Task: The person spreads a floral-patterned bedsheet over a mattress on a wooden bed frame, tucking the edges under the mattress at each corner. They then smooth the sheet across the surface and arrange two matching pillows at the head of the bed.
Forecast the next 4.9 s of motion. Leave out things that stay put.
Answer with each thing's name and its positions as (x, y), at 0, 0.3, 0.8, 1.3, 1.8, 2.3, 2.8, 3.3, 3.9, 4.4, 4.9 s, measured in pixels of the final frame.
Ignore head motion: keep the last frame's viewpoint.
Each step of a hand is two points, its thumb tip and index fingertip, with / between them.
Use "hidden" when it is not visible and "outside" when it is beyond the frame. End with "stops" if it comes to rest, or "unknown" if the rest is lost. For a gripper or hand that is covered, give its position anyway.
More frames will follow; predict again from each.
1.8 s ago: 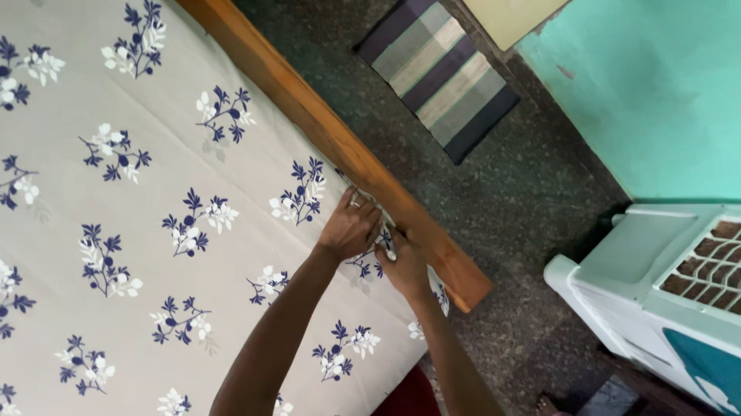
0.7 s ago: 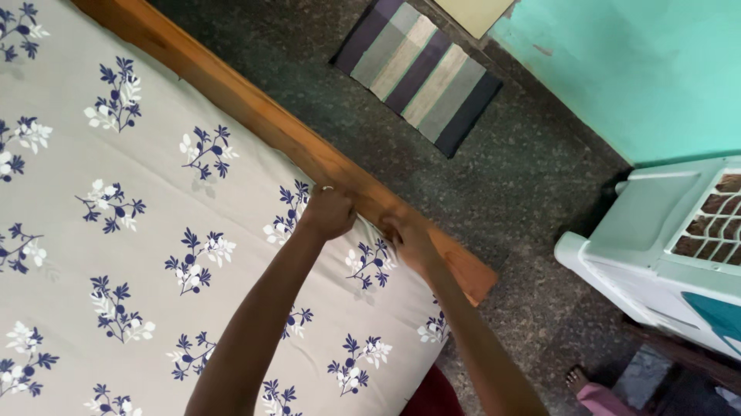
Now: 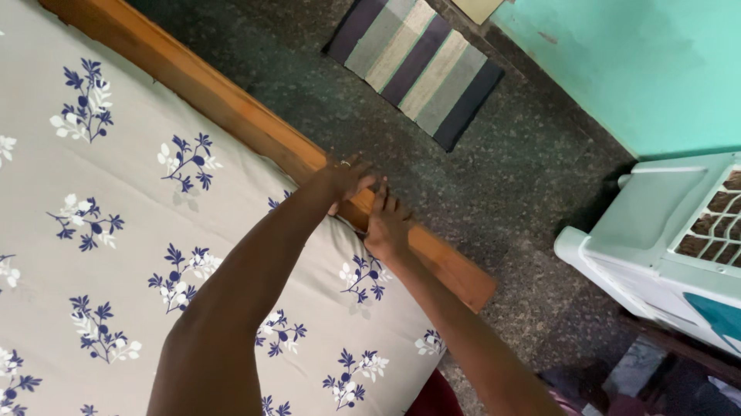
grey floral bedsheet: (150, 243) (147, 239) (142, 256) (142, 279) (165, 274) (193, 279) (204, 282) (194, 282) (174, 284) (125, 279) (68, 244)
left hand: (328, 213)/(378, 176) (328, 214)/(372, 179) (351, 197)/(368, 176) (352, 205)/(365, 183) (367, 242)/(392, 193) (405, 269)/(439, 232) (407, 274)/(446, 231) (417, 257)/(440, 234) (415, 283)/(449, 245) (404, 231)/(408, 217) (243, 156)/(239, 144)
right hand: (368, 232)/(386, 180) (370, 229)/(382, 184) (363, 210)/(372, 182) (384, 245)/(386, 194) (387, 253)/(397, 202) (443, 284)/(442, 232) (430, 283)/(447, 237) (432, 273)/(441, 236) (451, 296)/(459, 252) (446, 292)/(452, 262) (275, 170)/(293, 110)

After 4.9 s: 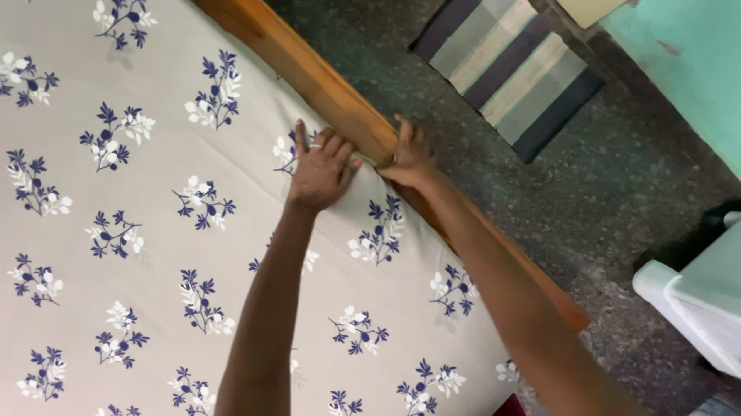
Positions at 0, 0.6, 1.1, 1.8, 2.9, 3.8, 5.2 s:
grey floral bedsheet: (191, 225) (172, 201) (186, 199) (183, 208) (138, 164) (129, 168) (95, 182)
left hand: (356, 160)/(351, 147) (365, 163)/(358, 165) (365, 174)/(355, 172) (370, 185)/(364, 164) (283, 88)/(277, 73) (250, 81)/(234, 57) (246, 82)/(220, 54)
right hand: (374, 174)/(400, 116) (378, 175)/(388, 112) (372, 170)/(375, 115) (353, 151)/(349, 110) (345, 141)/(356, 108) (280, 71)/(282, 18) (257, 53)/outside

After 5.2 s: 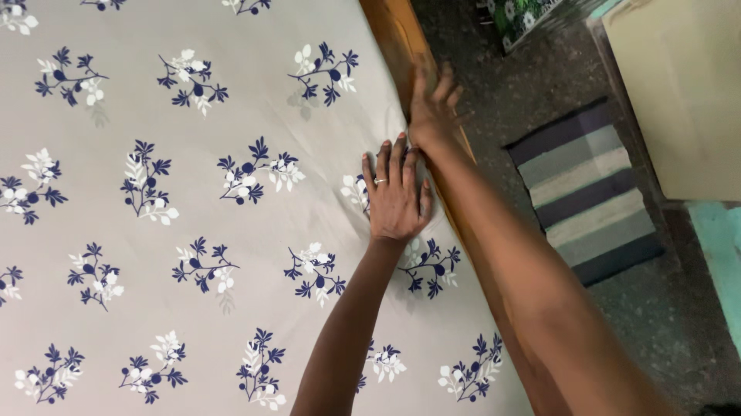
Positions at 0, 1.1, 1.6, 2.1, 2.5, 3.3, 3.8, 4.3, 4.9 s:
grey floral bedsheet: (226, 214) (208, 224) (200, 238) (174, 285) (188, 347) (155, 403) outside outside outside
left hand: (425, 181)/(410, 144) (423, 181)/(413, 151) (421, 177)/(410, 151) (321, 230)/(320, 196) outside outside outside outside outside
right hand: (413, 129)/(422, 54) (405, 124)/(402, 94) (410, 217)/(424, 192) (406, 213)/(421, 196) (417, 207)/(432, 192) outside/(139, 396) outside outside outside/(68, 403)

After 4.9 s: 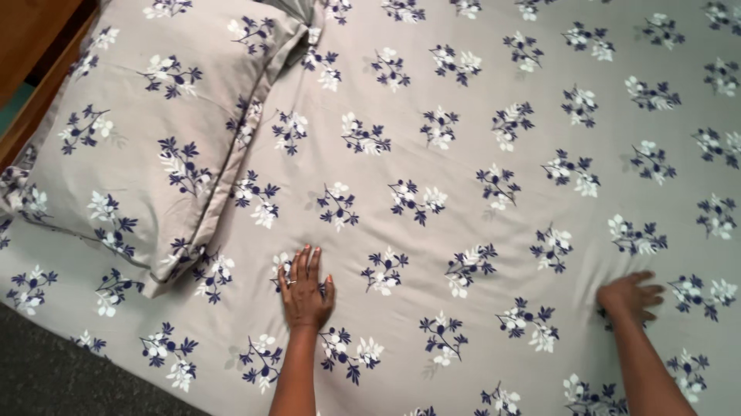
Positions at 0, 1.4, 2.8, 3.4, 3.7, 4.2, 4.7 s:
grey floral bedsheet: (475, 220) (397, 145) stops
grey floral pillow: (145, 133) (150, 120) (136, 134) (175, 117) (174, 119) (172, 107) (88, 81)
left hand: (328, 277)/(317, 248) (14, 194)/(26, 202) (65, 73)/(61, 70) outside outside outside (84, 100)/(69, 81)
right hand: (599, 280)/(652, 263) (138, 194)/(203, 190) (262, 100)/(280, 98) (279, 28)/(282, 11) (297, 32)/(301, 13) (305, 33)/(302, 23) (302, 47)/(328, 46)

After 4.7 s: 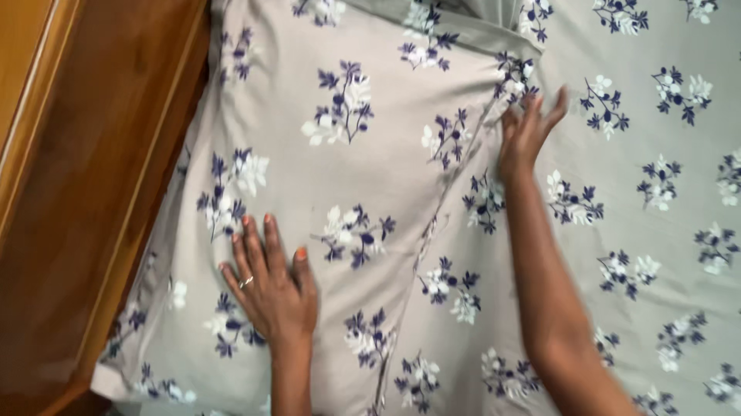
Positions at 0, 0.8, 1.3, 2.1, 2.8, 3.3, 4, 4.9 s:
grey floral pillow: (307, 220) (217, 357) (181, 394) outside outside outside (82, 367) (214, 322)
left hand: (299, 243)/(264, 211) (125, 399)/(126, 401) outside (89, 406)/outside outside outside outside outside
right hand: (529, 103)/(552, 93) (302, 335)/(313, 298) (282, 348)/(291, 308) (262, 377)/(247, 354) (245, 387)/(228, 363) outside/(271, 413) (183, 411)/(206, 398) outside

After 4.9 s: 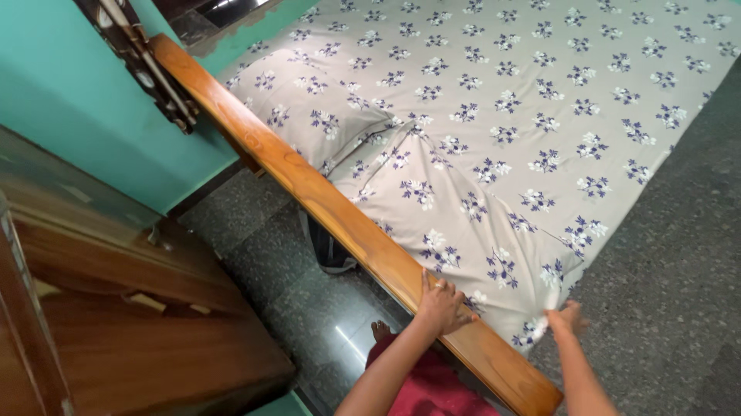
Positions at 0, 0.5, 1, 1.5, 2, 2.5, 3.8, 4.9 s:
grey floral pillow: (463, 231) (458, 211) (447, 199) (439, 204) (430, 203) stops
grey floral pillow: (303, 106) (303, 106) (303, 106) (303, 106) (303, 106) (301, 119) (317, 133) (311, 127)
left hand: (476, 318)/(459, 295) (376, 221)/(371, 209) (314, 173)/(309, 152) (287, 148)/(284, 120) (277, 106)/(282, 97) (250, 67)/(247, 63) (263, 79)/(263, 85) (225, 78)/(221, 80)
right hand: (545, 304)/(572, 295) (385, 228)/(394, 211) (357, 191)/(364, 194) (344, 179)/(350, 181) (341, 185)/(349, 193) (317, 95)/(337, 116) (336, 100)/(354, 108) (335, 104)/(355, 108)

